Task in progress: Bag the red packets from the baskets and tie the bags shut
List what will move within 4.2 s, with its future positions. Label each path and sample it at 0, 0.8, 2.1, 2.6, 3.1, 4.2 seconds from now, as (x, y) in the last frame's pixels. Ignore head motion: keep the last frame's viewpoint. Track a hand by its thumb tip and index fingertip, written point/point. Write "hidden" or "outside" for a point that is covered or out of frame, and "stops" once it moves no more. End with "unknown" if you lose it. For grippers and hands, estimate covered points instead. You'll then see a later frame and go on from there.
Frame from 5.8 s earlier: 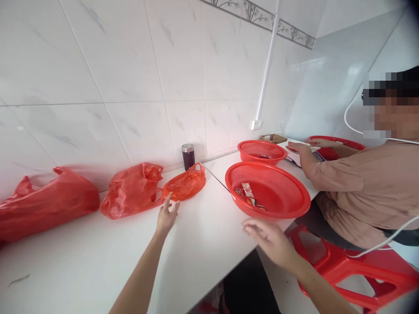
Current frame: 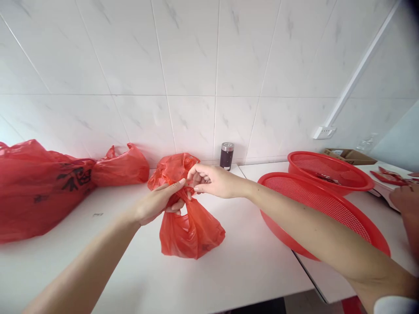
small red plastic bag: (191, 232) (184, 225) (197, 221) (200, 221) stops
left hand: (185, 179)/(190, 201) (189, 197)/(190, 206) (174, 209)/(178, 208) (192, 204)/(191, 214) (186, 209)/(182, 212) (183, 203)/(184, 196)
right hand: (196, 188)/(190, 182) (190, 190)/(186, 185) (210, 205)/(213, 203) (209, 211)/(209, 208) (215, 207)/(216, 207) (220, 199)/(225, 208)

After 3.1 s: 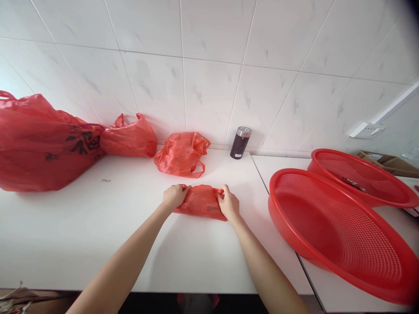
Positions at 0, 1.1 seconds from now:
left hand: (189, 190)/(185, 192) (187, 185)/(189, 177)
right hand: (219, 194)/(220, 194) (226, 187)/(230, 197)

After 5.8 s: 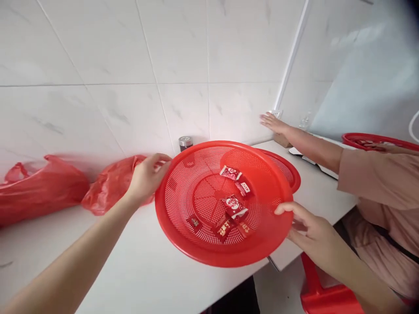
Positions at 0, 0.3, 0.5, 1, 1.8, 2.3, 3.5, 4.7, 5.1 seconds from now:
red bag stuffed with spare bags: (113, 185) (113, 185) (113, 186) (111, 189) (109, 227) (117, 201) (105, 198) stops
small red plastic bag: hidden hidden hidden hidden hidden (160, 212) (168, 220) (160, 256) (143, 275)
red plastic basket: (224, 202) (226, 198) (227, 196) (229, 191) (223, 182) stops
left hand: (169, 165)/(171, 163) (148, 198)/(144, 190) (143, 205)/(142, 200) (114, 202)/(106, 190) (110, 227)/(104, 212) (131, 205)/(131, 194) (159, 234)/(160, 231) (103, 294)/(137, 267) (78, 259)/(87, 247)

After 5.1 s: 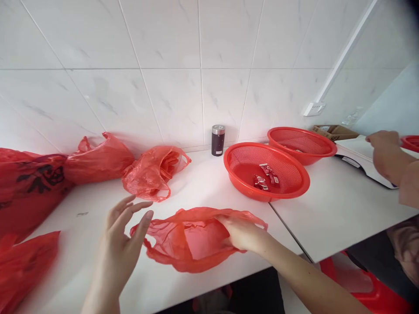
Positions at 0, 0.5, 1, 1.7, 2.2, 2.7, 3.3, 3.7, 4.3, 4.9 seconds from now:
small red plastic bag: (196, 238) (197, 228) (209, 240) (218, 235) (225, 236) (231, 229) (228, 236) (231, 235) (232, 237) (233, 241)
bunch of red and white packets: (265, 177) (265, 177) (265, 177) (261, 181) (263, 183) (238, 180) (223, 227) (227, 230) stops
bunch of small red packets: hidden hidden hidden hidden hidden hidden (246, 187) hidden hidden (223, 208)
right hand: (227, 248)/(214, 220) (234, 245)/(209, 222) (250, 211)/(226, 200) (259, 191)/(254, 176) (260, 189)/(258, 182) (240, 184)/(236, 180) (243, 218)/(231, 225) (234, 182)/(228, 177) unknown

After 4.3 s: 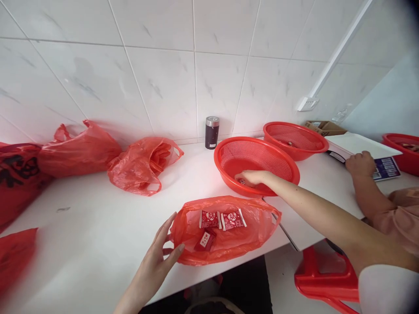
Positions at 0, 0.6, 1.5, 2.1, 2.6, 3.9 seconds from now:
small red plastic bag: (223, 229) (223, 234) (218, 228) (217, 230) (208, 235) (206, 235)
red plastic basket: (257, 166) (257, 166) (257, 166) (257, 166) (257, 176) (247, 166)
bunch of small red packets: hidden (214, 201) (205, 229) stops
small red packet: hidden hidden hidden hidden (224, 184) (233, 215)
left hand: (180, 240)/(175, 214) (181, 233)/(181, 222) (173, 230)/(175, 231) (168, 229)/(166, 235) (173, 227)/(171, 234) (162, 243)/(164, 248)

